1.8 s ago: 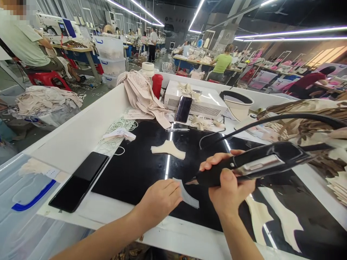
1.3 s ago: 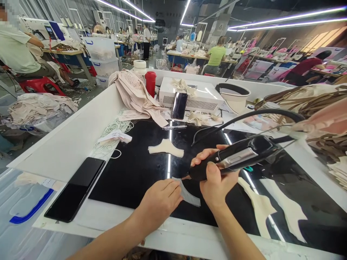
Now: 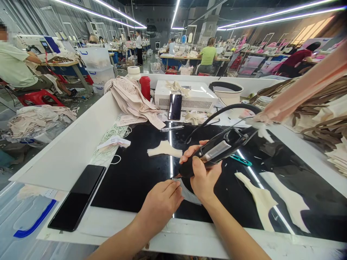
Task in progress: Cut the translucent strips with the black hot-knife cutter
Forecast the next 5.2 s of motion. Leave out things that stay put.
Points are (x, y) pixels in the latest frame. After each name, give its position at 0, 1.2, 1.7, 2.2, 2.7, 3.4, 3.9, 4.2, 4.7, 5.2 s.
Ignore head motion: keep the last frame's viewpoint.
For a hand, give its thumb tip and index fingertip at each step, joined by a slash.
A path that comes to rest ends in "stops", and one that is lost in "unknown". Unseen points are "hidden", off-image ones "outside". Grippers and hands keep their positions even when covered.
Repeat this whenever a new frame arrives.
black hot-knife cutter: (211, 153) (269, 179) (275, 184) (277, 184) (278, 178) (280, 183) (285, 186) (245, 178) (207, 169) (199, 168)
translucent fabric strip: (186, 192) (187, 192) (181, 189) (179, 189) (178, 188) (179, 188) (184, 189) (177, 190) (168, 195) (164, 196)
left hand: (182, 194)/(182, 190) (184, 200)/(186, 190) (198, 215)/(198, 202) (200, 216)/(200, 198) (198, 215)/(200, 199) (198, 215)/(201, 199) (179, 207)/(183, 195) (159, 203)/(163, 192) (160, 200)/(161, 193) (149, 193)/(157, 190)
right hand: (192, 154)/(200, 145) (232, 182)/(242, 167) (240, 185)/(249, 170) (240, 187)/(250, 171) (243, 179)/(254, 166) (243, 182)/(251, 169) (246, 187)/(253, 169) (216, 187)/(220, 165) (180, 179)/(188, 160) (173, 176)/(180, 161)

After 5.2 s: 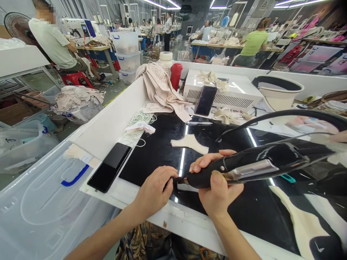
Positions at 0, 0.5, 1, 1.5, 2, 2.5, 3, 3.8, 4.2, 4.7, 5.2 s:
black hot-knife cutter: (249, 166) (253, 173) (331, 180) (295, 175) (286, 174) (292, 185) (292, 197) (334, 191) (326, 189) (294, 176) (292, 175)
translucent fabric strip: (185, 186) (185, 187) (200, 189) (202, 190) (201, 191) (199, 192) (196, 192) (198, 173) (191, 179) stops
left hand: (171, 179)/(179, 178) (170, 180)/(179, 182) (180, 188)/(189, 192) (190, 205)/(205, 183) (192, 208)/(205, 183) (193, 209)/(204, 181) (193, 210)/(205, 184) (177, 164)/(185, 170) (180, 166)/(188, 170) (194, 209)/(204, 184) (193, 209)/(205, 183)
right hand: (212, 169)/(221, 155) (214, 175)/(222, 161) (253, 177)/(277, 158) (243, 172)/(266, 157) (239, 172)/(260, 157) (242, 182)/(260, 165) (236, 190)/(251, 174) (276, 180)/(298, 168) (269, 179)/(291, 167) (246, 171)/(268, 159) (244, 169)/(268, 159)

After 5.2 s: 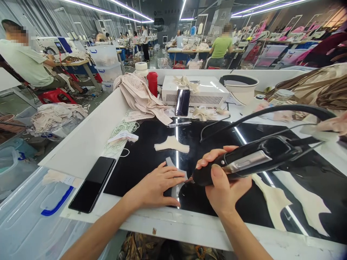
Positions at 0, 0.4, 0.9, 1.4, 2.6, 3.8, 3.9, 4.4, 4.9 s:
black hot-knife cutter: (241, 161) (236, 162) (233, 169) (232, 168) (248, 178) (226, 159) (224, 160) (236, 160) (238, 161)
left hand: (181, 210)/(189, 181) (180, 211)/(189, 182) (179, 212)/(188, 182) (178, 210)/(187, 181) (174, 202)/(182, 180) (175, 203)/(181, 191) (176, 201)/(181, 191) (175, 193)/(184, 186) (173, 191)/(183, 186)
right hand: (208, 162)/(225, 150) (206, 163)/(221, 152) (203, 171)/(217, 156) (202, 171)/(214, 158) (212, 181)/(225, 165) (200, 160)/(214, 150) (200, 160)/(215, 150) (209, 162)/(223, 150) (210, 163)/(224, 151)

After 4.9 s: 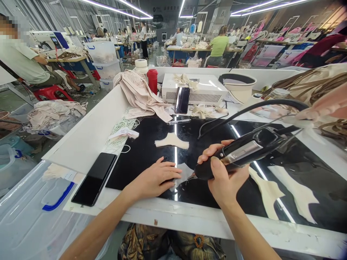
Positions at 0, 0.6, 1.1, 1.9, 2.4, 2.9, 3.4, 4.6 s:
black hot-knife cutter: (236, 154) (234, 157) (238, 158) (241, 162) (239, 162) (237, 168) (243, 170) (278, 163)
translucent fabric strip: (184, 173) (184, 174) (183, 175) (187, 175) (187, 176) (185, 177) (186, 178) (193, 181)
left hand: (174, 185)/(183, 180) (175, 188)/(186, 184) (174, 184)/(183, 176) (177, 192)/(188, 184) (177, 195)/(189, 186) (177, 196)/(188, 187) (178, 198)/(189, 186) (186, 201)/(193, 186)
right hand: (210, 156)/(223, 144) (206, 161)/(219, 147) (210, 161)/(223, 148) (213, 165)/(225, 151) (211, 164)/(225, 153) (208, 173)/(220, 158) (212, 174)/(224, 158) (242, 162)/(257, 152)

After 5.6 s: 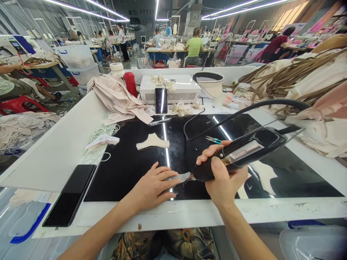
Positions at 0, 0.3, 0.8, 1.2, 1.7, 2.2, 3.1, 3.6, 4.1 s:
black hot-knife cutter: (236, 154) (225, 156) (233, 152) (240, 153) (241, 152) (248, 137) stops
translucent fabric strip: (181, 178) (179, 178) (181, 178) (181, 178) (172, 180) (171, 177) (154, 142) (151, 142) hidden
left hand: (174, 195)/(182, 182) (175, 196)/(181, 180) (174, 195)/(182, 182) (174, 194)/(182, 183) (166, 175)/(169, 167) (165, 172)/(166, 177) (149, 136)/(151, 130) (149, 138)/(151, 133) (167, 158)/(171, 157)
right hand: (209, 155)/(220, 145) (200, 158)/(212, 146) (206, 155)/(217, 144) (213, 154)/(226, 144) (214, 152)/(226, 141) (200, 171)/(196, 164) (157, 136)/(157, 140) (153, 147)/(151, 147) (237, 183)/(233, 180)

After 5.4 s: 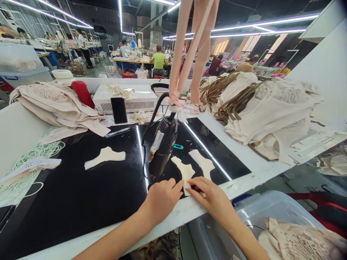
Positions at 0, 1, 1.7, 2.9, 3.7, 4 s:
translucent fabric strip: (186, 173) (185, 174) (196, 143) (125, 208) (125, 220) (120, 204)
left hand: (180, 191)/(182, 183) (174, 191)/(182, 187) (175, 192)/(182, 187) (124, 194)/(122, 199) (114, 206)/(115, 209) (114, 187)/(114, 196)
right hand: (190, 186)/(187, 184) (191, 185)/(186, 190) (218, 144)/(214, 146) (145, 205)/(145, 208) (128, 203)/(128, 206) (133, 195)/(131, 200)

